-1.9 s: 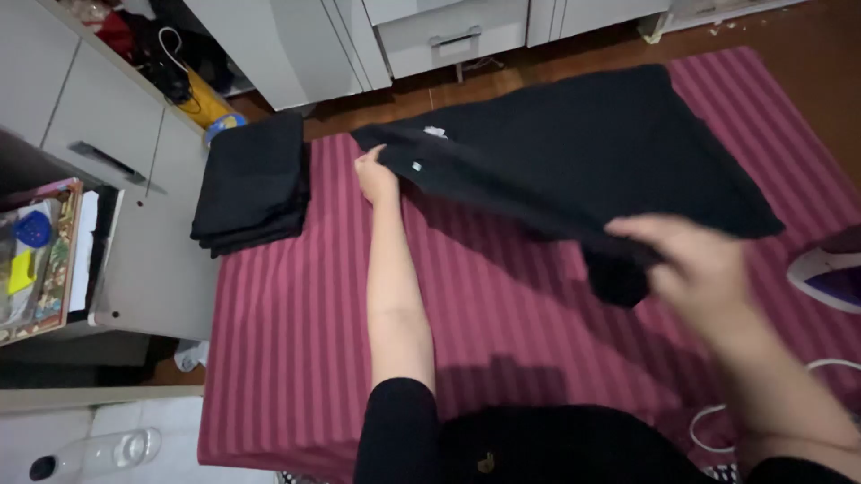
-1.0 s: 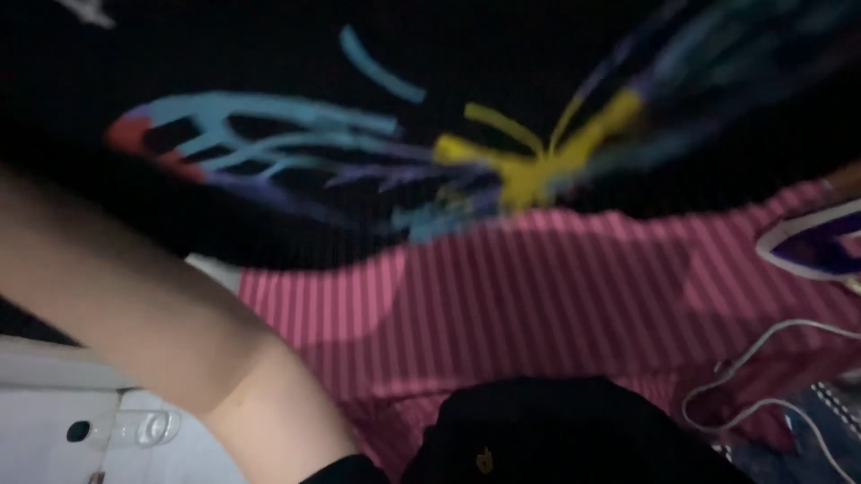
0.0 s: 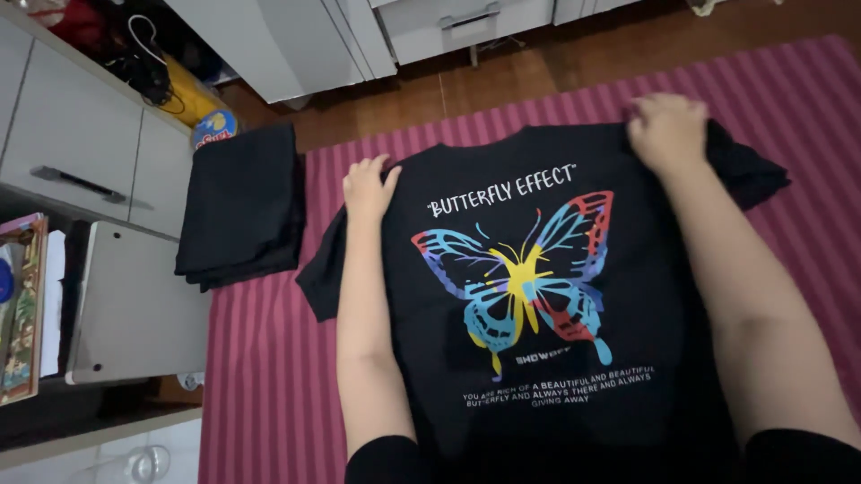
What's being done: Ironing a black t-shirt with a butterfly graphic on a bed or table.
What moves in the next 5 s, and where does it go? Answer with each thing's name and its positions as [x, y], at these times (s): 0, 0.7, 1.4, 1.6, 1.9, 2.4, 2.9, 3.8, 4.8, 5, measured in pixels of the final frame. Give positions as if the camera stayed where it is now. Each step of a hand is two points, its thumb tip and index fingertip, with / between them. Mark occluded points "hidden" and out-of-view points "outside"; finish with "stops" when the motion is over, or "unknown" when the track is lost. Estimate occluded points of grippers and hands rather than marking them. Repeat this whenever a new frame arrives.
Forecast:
black butterfly t-shirt: [527, 298] [531, 289] [536, 280] [529, 287] [534, 284] [526, 269] [581, 276] [539, 270] [532, 280] [526, 276]
left hand: [397, 170]/[385, 162] [408, 141]/[395, 131] [356, 218]/[336, 203] [287, 183]/[287, 180] [379, 152]/[371, 148] [381, 135]/[371, 130] [355, 97]/[339, 95] [503, 132]/[502, 111] [554, 178]/[545, 133] [544, 166]/[522, 123]
right hand: [634, 117]/[635, 104] [621, 104]/[637, 97] [733, 132]/[753, 128] [784, 93]/[802, 70] [703, 107]/[696, 100] [704, 71]/[713, 57] [725, 3]/outside [516, 142]/[520, 107] [579, 112]/[588, 78] [694, 114]/[709, 95]

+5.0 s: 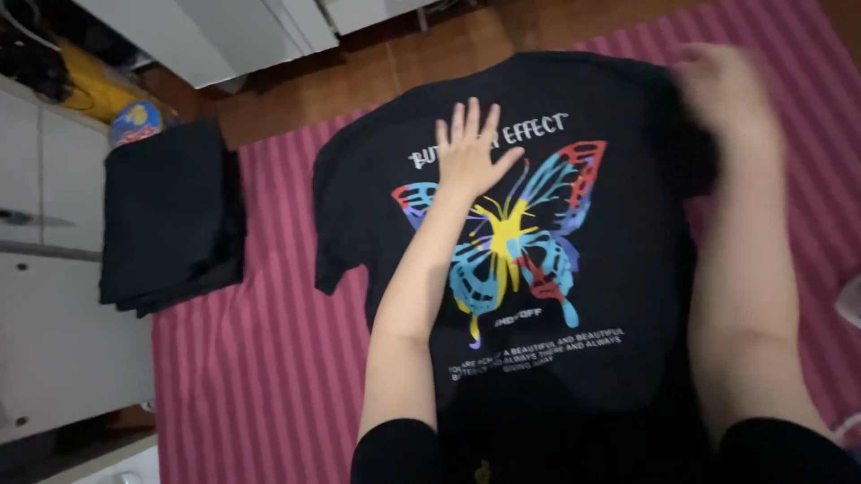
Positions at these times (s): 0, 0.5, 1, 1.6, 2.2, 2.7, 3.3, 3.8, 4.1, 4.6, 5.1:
left hand: [520, 151]/[494, 104] [647, 140]/[647, 100] [618, 153]/[627, 110] [656, 137]/[637, 92] [638, 127]/[637, 83] [642, 126]/[651, 84] [637, 124]/[628, 82] [414, 215]/[386, 187] [311, 225]/[305, 217] [341, 199]/[323, 187] [367, 213]/[353, 197]
right hand: [673, 81]/[687, 59] [649, 96]/[671, 79] [612, 162]/[633, 124] [752, 45]/[764, 18] [762, 111]/[790, 125] [773, 121]/[821, 115] [702, 72]/[733, 41] [712, 83]/[721, 62] [654, 97]/[661, 68] [659, 105]/[665, 74] [654, 105]/[661, 71]

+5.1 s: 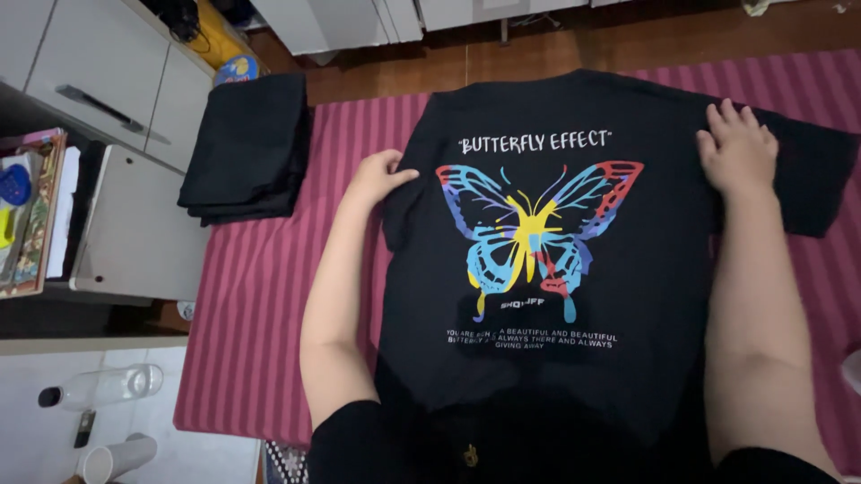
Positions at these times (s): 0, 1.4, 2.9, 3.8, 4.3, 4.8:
left hand: [411, 176]/[403, 160] [375, 164]/[358, 137] [343, 147]/[323, 130] [499, 109]/[484, 87] [541, 207]/[542, 173] [400, 334]/[372, 302]
right hand: [700, 133]/[713, 103] [719, 102]/[727, 85] [652, 100]/[694, 61] [607, 105]/[627, 76] [542, 205]/[545, 173] [689, 403]/[738, 406]

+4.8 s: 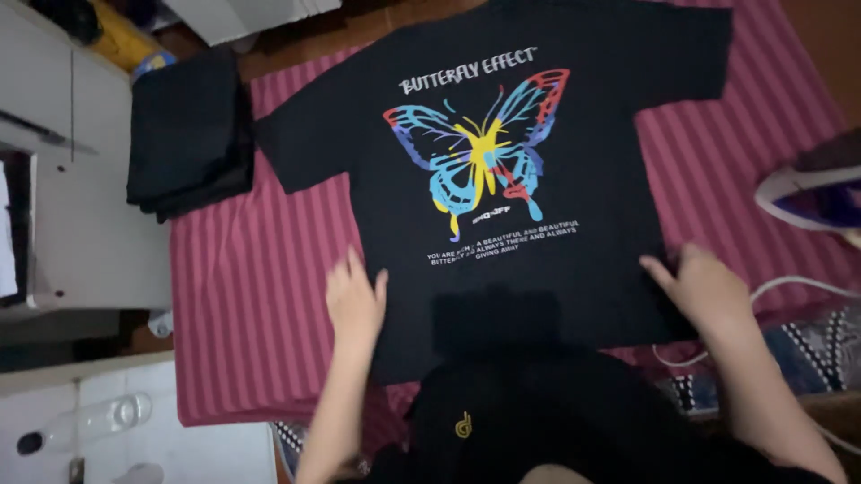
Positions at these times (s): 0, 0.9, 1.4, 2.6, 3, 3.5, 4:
purple and white iron: [815, 200] [815, 200] [815, 200] [815, 200] [815, 200] [815, 200] [759, 122]
left hand: [383, 274]/[349, 249] [355, 373]/[358, 357] [389, 395]/[388, 379] [386, 235]/[348, 207] [543, 180]/[543, 139] [609, 296]/[629, 258] [429, 242]/[429, 206]
right hand: [640, 261]/[678, 254] [772, 317]/[762, 309] [713, 331]/[716, 320] [703, 287]/[737, 248] [769, 277]/[799, 251] [782, 273]/[802, 248] [743, 175]/[750, 143]

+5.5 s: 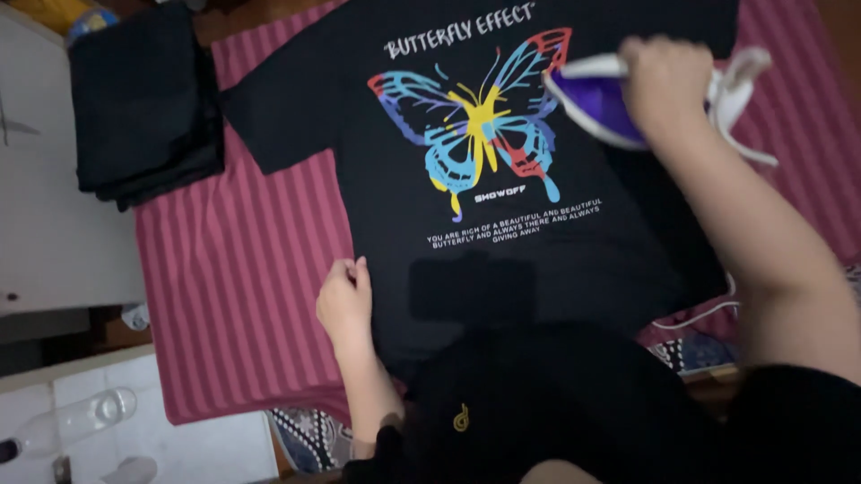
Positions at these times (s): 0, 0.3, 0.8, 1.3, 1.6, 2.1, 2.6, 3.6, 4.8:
purple and white iron: [632, 98] [565, 74] [565, 226] [543, 161] [479, 66] [450, 195] [417, 175] [402, 122] [410, 75]
left hand: [361, 260]/[354, 272] [363, 261]/[357, 272] [363, 266]/[353, 273] [355, 267]/[352, 273] [355, 273]/[352, 282] [378, 325]/[375, 338] [378, 328]/[376, 339] [375, 328]/[376, 340] [308, 115]/[292, 93]
right hand: [641, 69]/[636, 69] [554, 52]/[554, 33] [550, 222]/[547, 220] [532, 144]/[532, 140] [467, 40]/[461, 30] [435, 179]/[430, 175] [404, 158]/[403, 153] [390, 107]/[388, 105] [397, 57]/[397, 58]

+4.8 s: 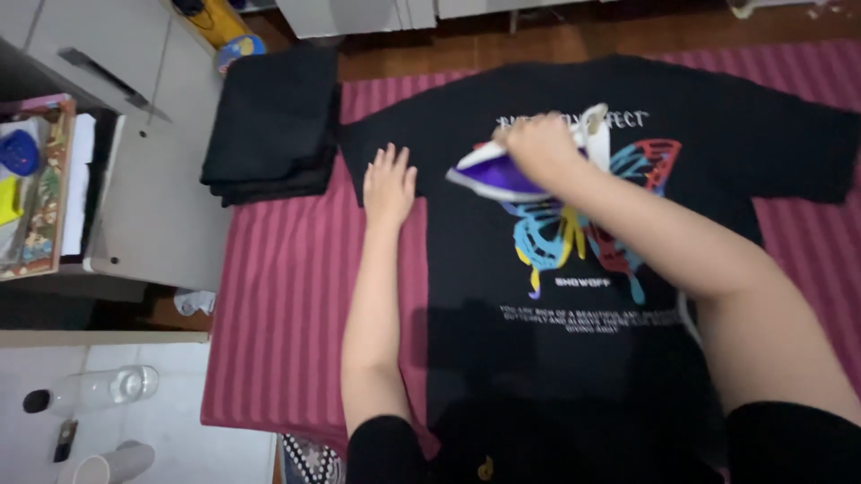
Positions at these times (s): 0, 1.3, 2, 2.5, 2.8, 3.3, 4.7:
purple and white iron: [527, 164] [524, 198] [542, 88] [602, 196] [603, 127] [601, 89] [686, 123]
right hand: [514, 142]/[513, 143] [509, 184]/[508, 185] [534, 63]/[524, 56] [593, 183]/[587, 179] [598, 107]/[590, 103] [598, 70]/[591, 57] [690, 109]/[679, 90]

